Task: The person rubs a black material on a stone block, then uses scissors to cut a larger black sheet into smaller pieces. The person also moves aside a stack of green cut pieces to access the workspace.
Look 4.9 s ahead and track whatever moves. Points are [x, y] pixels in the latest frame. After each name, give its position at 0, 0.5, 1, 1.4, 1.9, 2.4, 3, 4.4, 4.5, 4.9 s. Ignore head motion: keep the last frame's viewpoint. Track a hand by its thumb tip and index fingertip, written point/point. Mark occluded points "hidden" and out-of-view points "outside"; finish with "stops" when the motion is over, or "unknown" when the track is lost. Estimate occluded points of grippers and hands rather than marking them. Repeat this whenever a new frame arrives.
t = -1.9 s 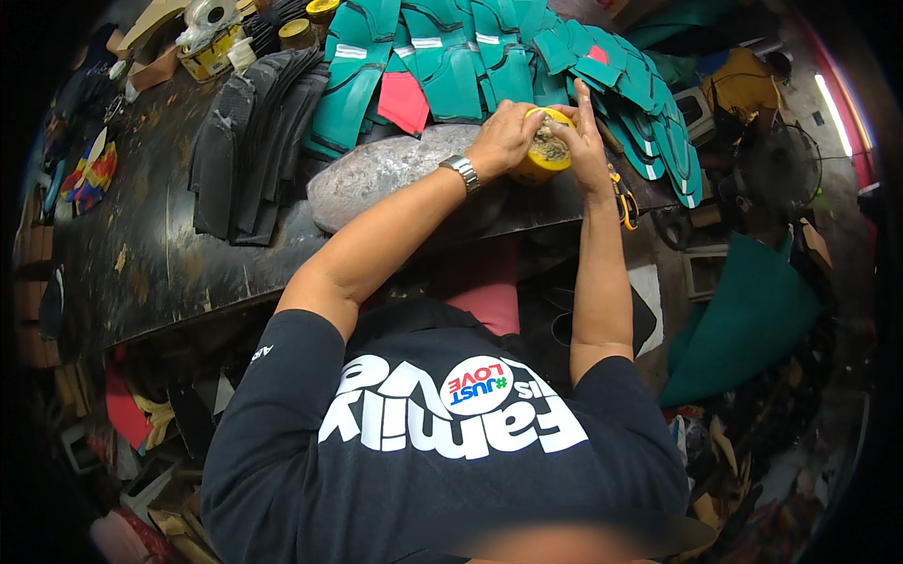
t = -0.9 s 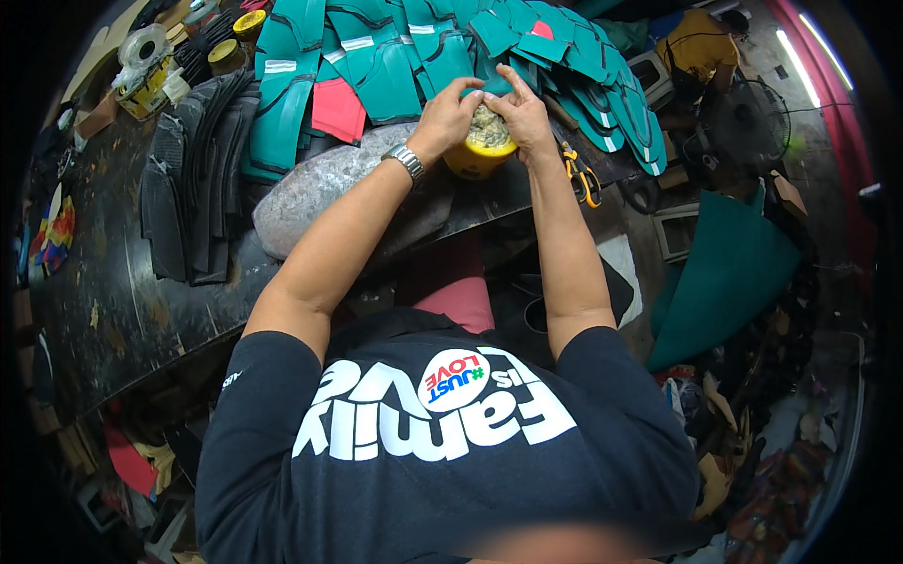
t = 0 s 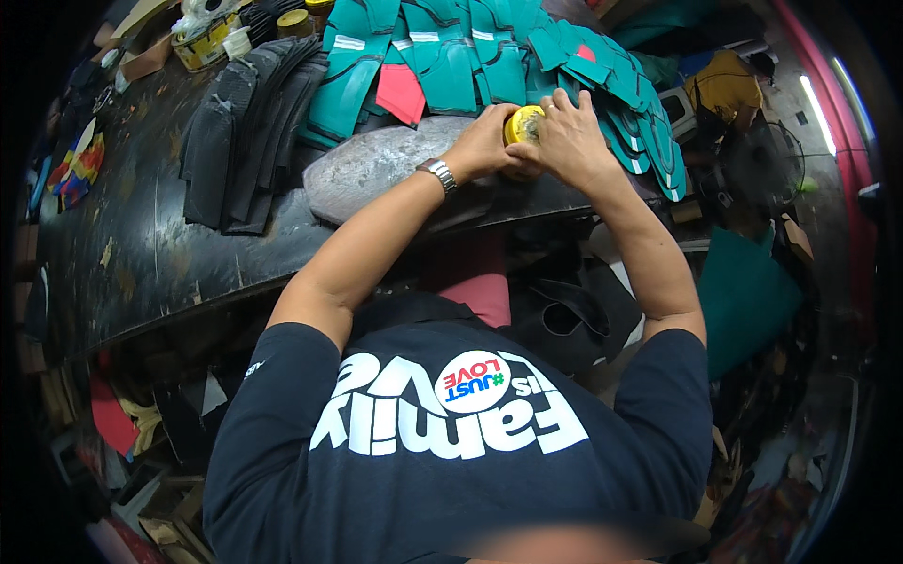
left hand: [530, 170]/[519, 111] [540, 169]/[522, 110] [542, 173]/[523, 110] [523, 183]/[522, 89] [254, 182]/[203, 156] [284, 201]/[216, 164] [333, 229]/[310, 181] [358, 228]/[335, 169] stops
right hand: [509, 147]/[546, 114] [529, 176]/[537, 141] [546, 184]/[561, 159] [505, 192]/[542, 145] [410, 187]/[431, 125] [400, 225]/[400, 161] [392, 203]/[398, 142] [379, 253]/[367, 189] [383, 259]/[368, 195] [371, 211]/[371, 150]

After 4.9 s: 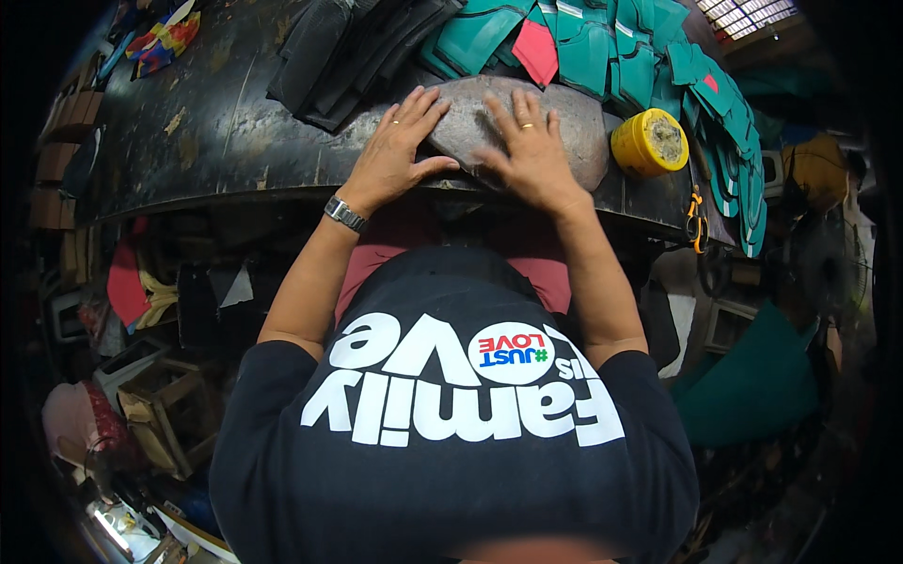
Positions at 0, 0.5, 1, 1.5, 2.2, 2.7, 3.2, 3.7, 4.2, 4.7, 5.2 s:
left hand: [454, 166]/[446, 101] [454, 167]/[447, 102] [453, 165]/[448, 102] [441, 157]/[447, 101] [440, 158]/[447, 101] [443, 158]/[435, 91] stops
right hand: [475, 153]/[493, 95] [497, 135]/[516, 86] [481, 207]/[486, 135] [445, 205]/[448, 129] [477, 236]/[483, 162] [457, 155]/[465, 97] [476, 138]/[495, 84] [488, 170]/[489, 108] [499, 208]/[500, 141] [455, 203]/[459, 129] [459, 189]/[464, 129]

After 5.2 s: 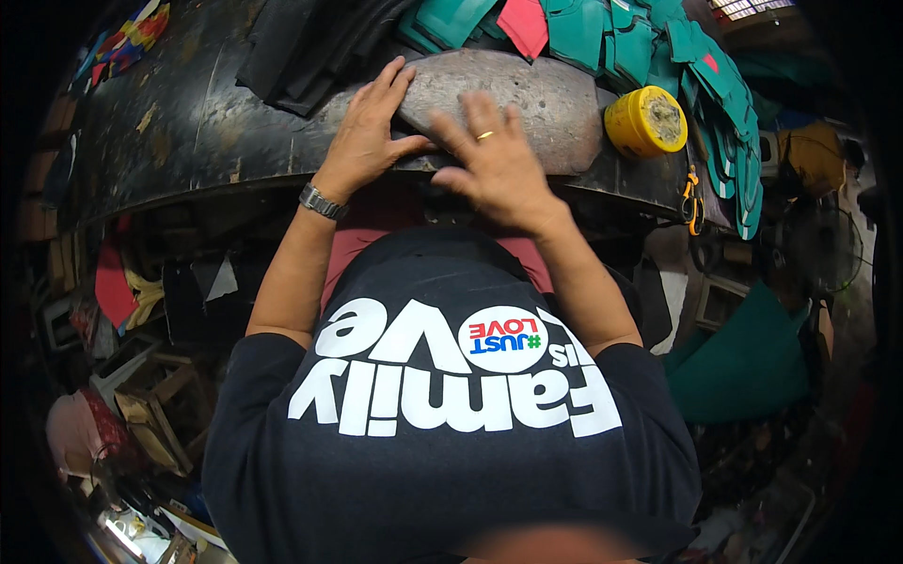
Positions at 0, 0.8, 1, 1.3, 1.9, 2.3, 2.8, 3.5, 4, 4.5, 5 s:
left hand: [427, 138]/[413, 68] [520, 169]/[531, 140] [517, 169]/[526, 151] [498, 137]/[512, 126] [522, 137]/[519, 98] [504, 152]/[492, 144] [483, 133]/[481, 138] [494, 151]/[502, 144] [487, 136]/[497, 149] [460, 105]/[475, 107] [508, 135]/[515, 127]
right hand: [442, 170]/[447, 106] [563, 134]/[578, 77] [586, 106]/[557, 74] [612, 105]/[541, 71] [481, 174]/[505, 68] [440, 206]/[489, 84] [554, 154]/[564, 74] [499, 169]/[518, 91] [534, 174]/[505, 89] [626, 134]/[578, 70] [606, 139]/[531, 76]

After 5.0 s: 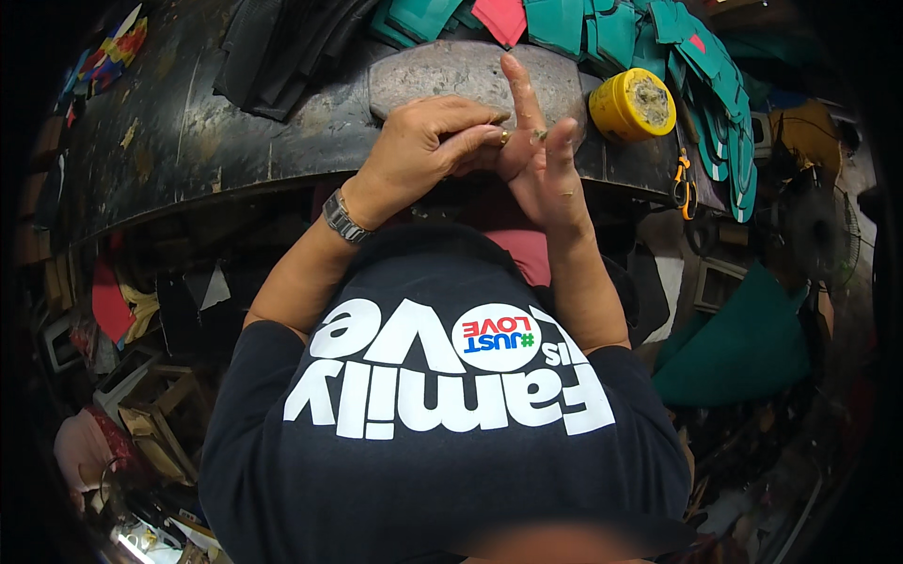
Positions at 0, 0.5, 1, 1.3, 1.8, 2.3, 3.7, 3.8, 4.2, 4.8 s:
left hand: [486, 126]/[493, 117] [480, 118]/[492, 98] [479, 122]/[486, 109] [476, 135]/[485, 124] [498, 165]/[496, 153] [499, 155]/[497, 160] [511, 178]/[507, 181] [506, 160]/[511, 162] [501, 150]/[523, 158] [404, 109]/[410, 89]
right hand: [587, 125]/[508, 64] [576, 123]/[480, 83] [575, 133]/[470, 91] [602, 132]/[533, 72] [500, 183]/[517, 80] [458, 216]/[502, 84] [531, 120]/[605, 68] [531, 139]/[611, 79] [518, 160]/[541, 110] [666, 115]/[681, 77]

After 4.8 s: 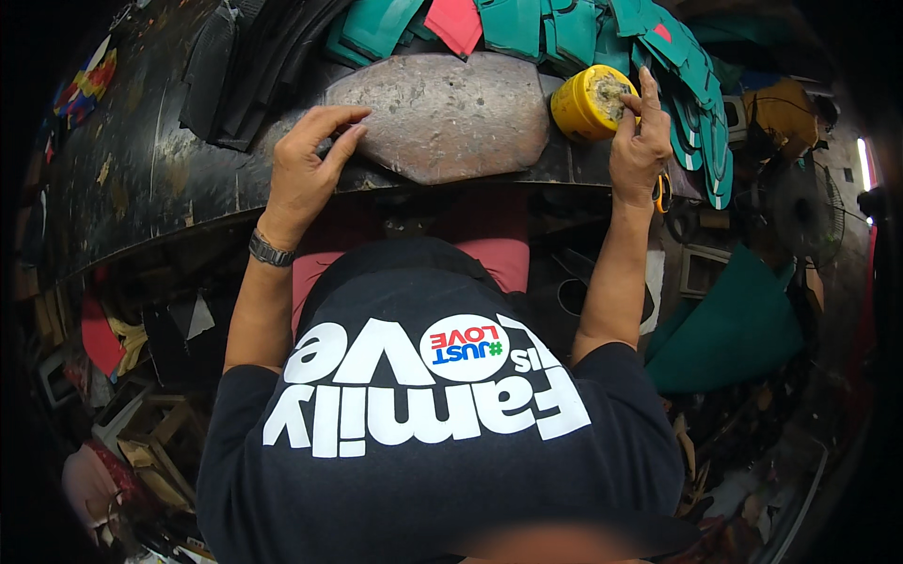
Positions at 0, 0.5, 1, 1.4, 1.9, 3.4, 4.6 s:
left hand: [361, 131]/[366, 110] [361, 128]/[365, 113] [371, 138]/[370, 116] [394, 156]/[378, 92] [328, 113]/[330, 79] [420, 143]/[426, 122] [419, 188]/[423, 137]
right hand: [631, 109]/[645, 70] [618, 115]/[673, 88] [623, 115]/[659, 87] [622, 111]/[693, 112] [387, 187]/[384, 115] [506, 125]/[471, 77] [636, 97]/[683, 75]

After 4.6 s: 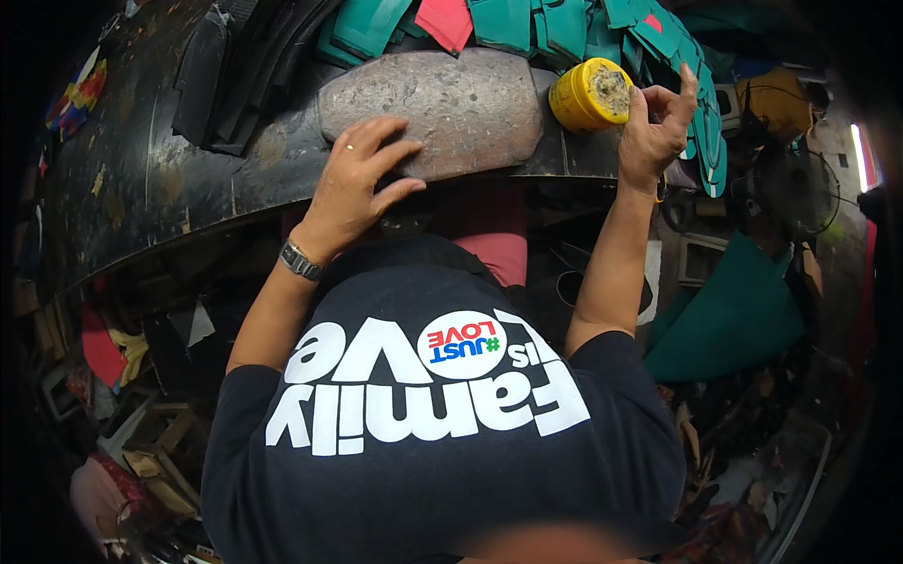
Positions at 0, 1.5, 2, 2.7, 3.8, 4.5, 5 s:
stack of black cut pieces: [243, 68] [263, 38] [263, 33] [245, 8] [229, 24] stops
left hand: [415, 186]/[418, 135] [236, 75]/[209, 59] [296, 100]/[219, 44] [195, 89]/[171, 42] [348, 191]/[311, 124] [248, 142]/[250, 122] [228, 166]/[246, 169]
right hand: [628, 88]/[674, 66] [405, 105]/[410, 54] [406, 105]/[410, 54] [402, 108]/[404, 57] [436, 199]/[428, 136] [499, 121]/[516, 71] [454, 144]/[472, 85]

